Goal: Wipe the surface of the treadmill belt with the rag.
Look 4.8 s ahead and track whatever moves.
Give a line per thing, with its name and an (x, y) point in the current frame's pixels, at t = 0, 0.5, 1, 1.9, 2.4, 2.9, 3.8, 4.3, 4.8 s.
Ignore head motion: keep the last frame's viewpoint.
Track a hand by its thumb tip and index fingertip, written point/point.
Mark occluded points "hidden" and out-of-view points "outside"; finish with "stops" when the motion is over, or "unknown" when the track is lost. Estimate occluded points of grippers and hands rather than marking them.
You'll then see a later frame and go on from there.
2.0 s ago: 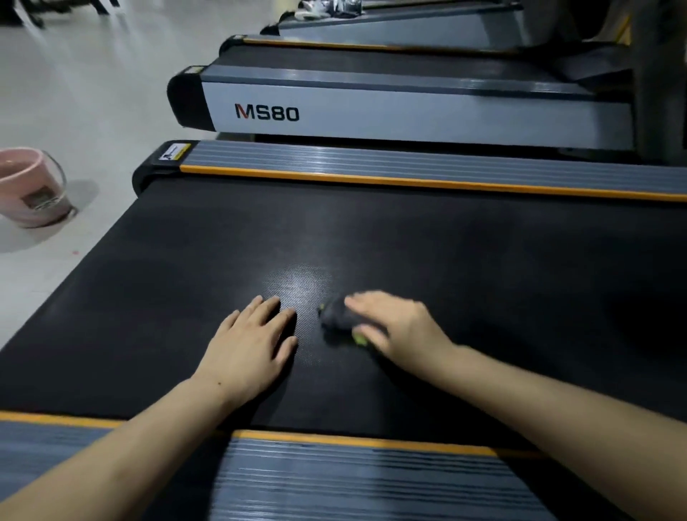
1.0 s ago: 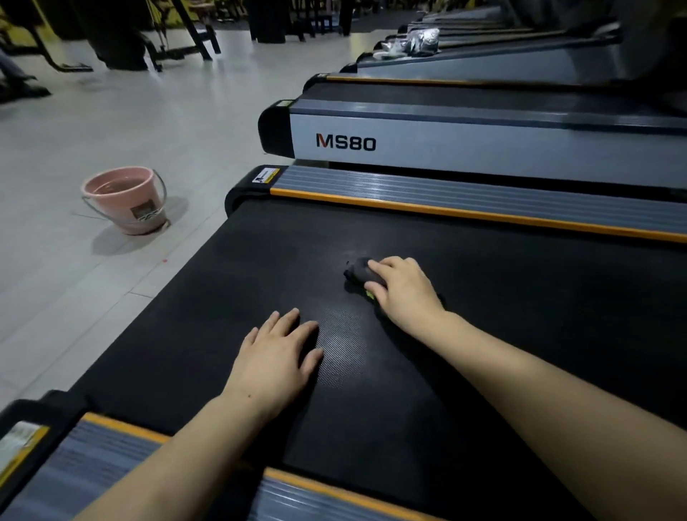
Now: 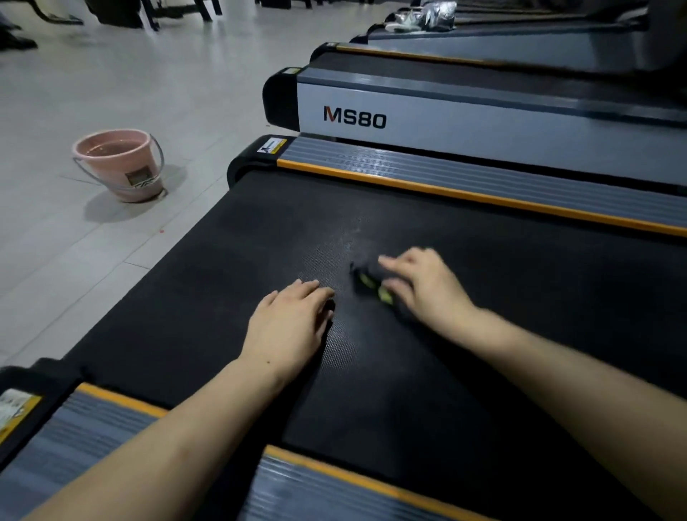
dark gray and green rag: (371, 280) (405, 399) (390, 440) (454, 470) (529, 346) (496, 336) (361, 329) (340, 272) (346, 210)
left hand: (330, 311)/(332, 293) (327, 328)/(332, 306) (316, 343)/(326, 318) (358, 349)/(358, 322) (431, 366)/(425, 345) (415, 357)/(410, 332) (309, 294)/(306, 271) (300, 238)/(298, 225) (293, 234)/(295, 223)
right hand: (383, 279)/(382, 258) (431, 401)/(411, 369) (416, 445)/(390, 414) (480, 473)/(448, 449) (551, 357)/(538, 332) (511, 342)/(504, 315) (374, 331)/(364, 308) (349, 279)/(345, 259) (352, 212)/(352, 198)

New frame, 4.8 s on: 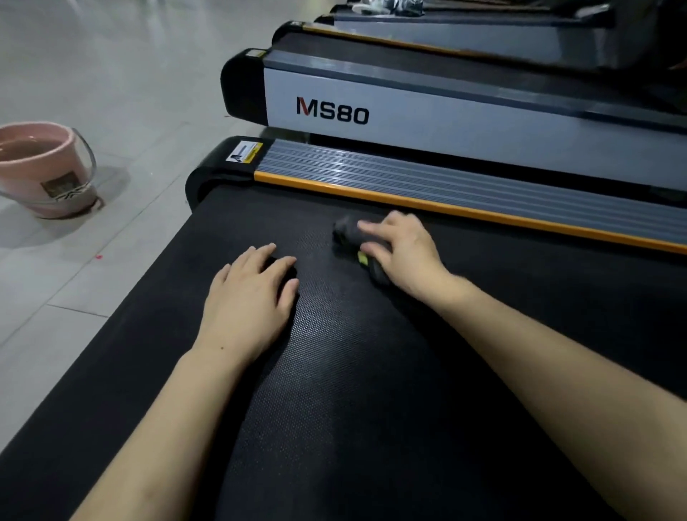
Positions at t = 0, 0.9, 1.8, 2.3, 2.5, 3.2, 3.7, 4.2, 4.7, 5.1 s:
dark gray and green rag: (354, 241) (312, 216) (251, 191) (217, 187) (183, 239) (254, 207) (284, 206) (331, 214) (349, 214) (343, 294)
left hand: (292, 281)/(290, 262) (253, 274)/(251, 258) (233, 265)/(209, 243) (199, 263)/(178, 247) (193, 264)/(171, 258) (201, 253)/(191, 241) (239, 262)/(227, 243) (239, 257)/(238, 247) (297, 277)/(292, 259) (299, 285)/(294, 266)
right hand: (363, 243)/(361, 224) (317, 221)/(319, 206) (256, 192)/(253, 181) (222, 185)/(220, 174) (200, 241)/(192, 227) (259, 206)/(256, 191) (289, 206)/(285, 191) (338, 219)/(331, 202) (357, 217)/(353, 201) (360, 296)/(347, 277)

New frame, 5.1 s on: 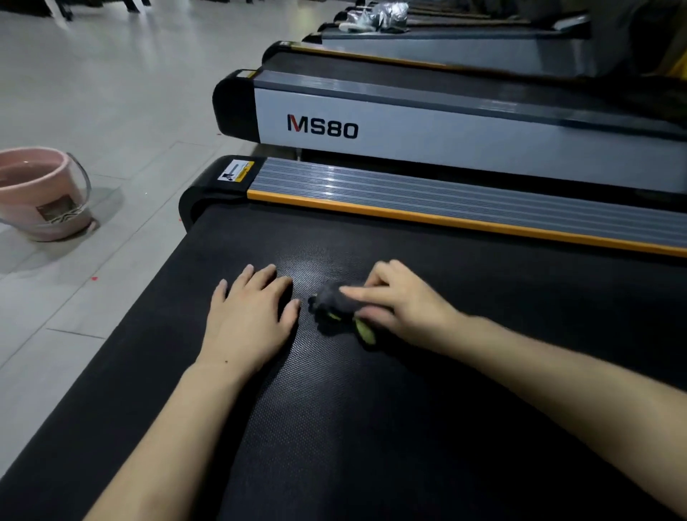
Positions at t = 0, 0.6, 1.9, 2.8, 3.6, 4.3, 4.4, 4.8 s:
dark gray and green rag: (339, 308) (351, 307) (272, 320) (251, 257) (143, 342) (242, 274) (241, 279) (255, 306)
left hand: (295, 301)/(290, 281) (296, 312)/(294, 293) (204, 494)/(203, 440) (186, 440)/(155, 375) (176, 433)/(97, 369) (164, 442)/(116, 395) (157, 449)/(120, 403) (144, 461)/(127, 421)
right hand: (357, 310)/(342, 291) (365, 311)/(354, 290) (283, 324)/(279, 299) (259, 255)/(255, 240) (159, 347)/(143, 326) (252, 276)/(247, 256) (252, 286)/(246, 266) (267, 312)/(265, 287)

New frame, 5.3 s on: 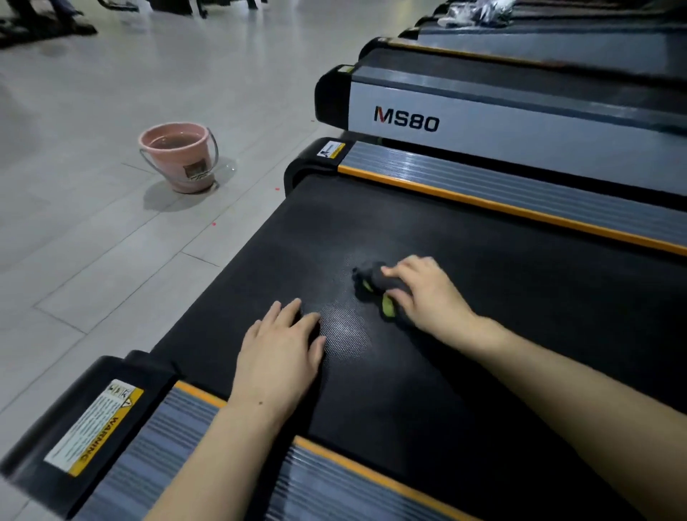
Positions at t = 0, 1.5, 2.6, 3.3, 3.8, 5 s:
dark gray and green rag: (378, 284) (394, 373) (317, 291) (293, 240) (269, 232) (242, 385)
left hand: (323, 337)/(318, 316) (347, 370)/(346, 328) (268, 336)/(268, 315) (222, 324)/(220, 298) (204, 318)/(209, 300) (162, 354)/(168, 335)
right hand: (388, 289)/(386, 270) (412, 392)/(405, 362) (328, 295)/(330, 278) (300, 247)/(306, 234) (273, 241)/(280, 229) (259, 387)/(249, 370)

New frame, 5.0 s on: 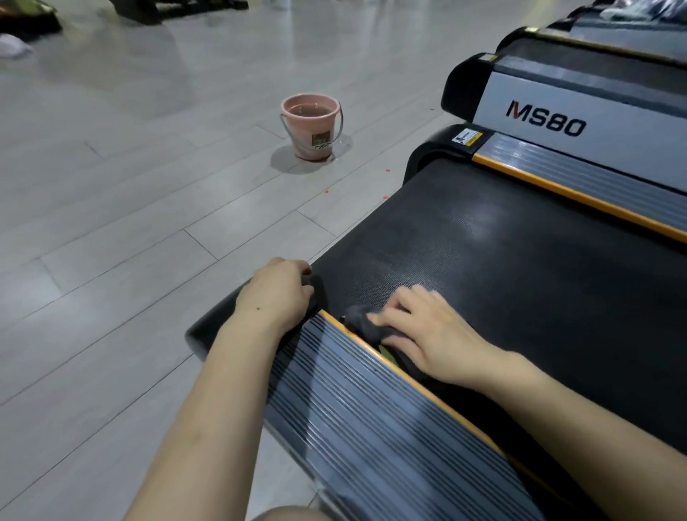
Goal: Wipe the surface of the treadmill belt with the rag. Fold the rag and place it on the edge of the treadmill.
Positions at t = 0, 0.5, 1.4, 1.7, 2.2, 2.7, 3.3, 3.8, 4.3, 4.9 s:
dark gray and green rag: (370, 328) (413, 364) (481, 336) (521, 335) (579, 362) (605, 403) (589, 369) (524, 277) (422, 244) (355, 247)
left hand: (306, 284)/(309, 271) (320, 293)/(335, 274) (420, 327)/(419, 296) (461, 341)/(455, 307) (502, 352)/(496, 318) (526, 364)/(521, 327) (518, 373)/(512, 334) (456, 338)/(452, 311) (366, 279)/(366, 275) (314, 273)/(317, 271)
right hand: (385, 334)/(377, 318) (437, 379)/(423, 360) (495, 353)/(494, 328) (540, 347)/(536, 322) (602, 378)/(596, 351) (635, 416)/(620, 384) (605, 383)/(603, 357) (533, 287)/(535, 270) (432, 250)/(433, 236) (364, 253)/(362, 238)

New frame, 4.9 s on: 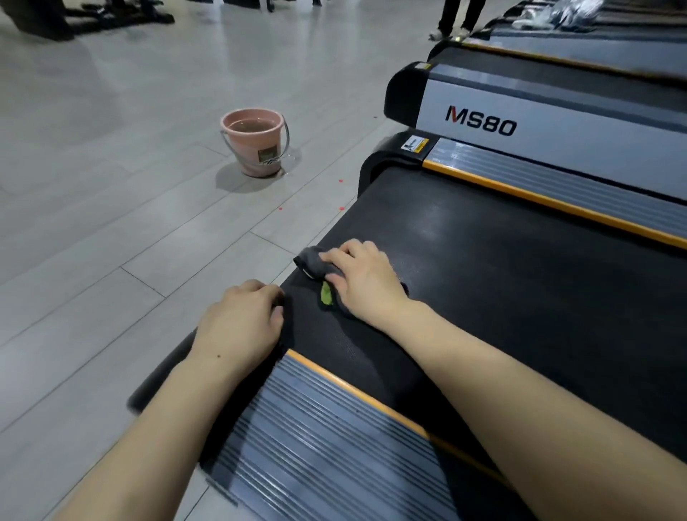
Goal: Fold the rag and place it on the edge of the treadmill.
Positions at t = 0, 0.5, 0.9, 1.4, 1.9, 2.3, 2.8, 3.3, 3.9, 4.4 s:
dark gray and green rag: (320, 270) (433, 357) (591, 366) (602, 391) (480, 415) (404, 411) (475, 426) (498, 424) (482, 421) (506, 466)
left hand: (278, 305)/(281, 301) (384, 307)/(381, 314) (570, 346)/(561, 313) (575, 364)/(576, 288) (420, 317)/(412, 331) (385, 334)/(382, 348) (432, 419)/(413, 363) (378, 389)/(374, 383) (374, 400)/(369, 398) (405, 384)/(391, 380)
right hand: (330, 275)/(326, 258) (435, 362)/(428, 322) (600, 413)/(608, 313) (641, 320)/(644, 310) (557, 338)/(569, 310) (450, 424)/(450, 353) (521, 340)/(528, 339) (569, 338)/(577, 332) (525, 362)/(517, 341) (569, 372)/(594, 376)

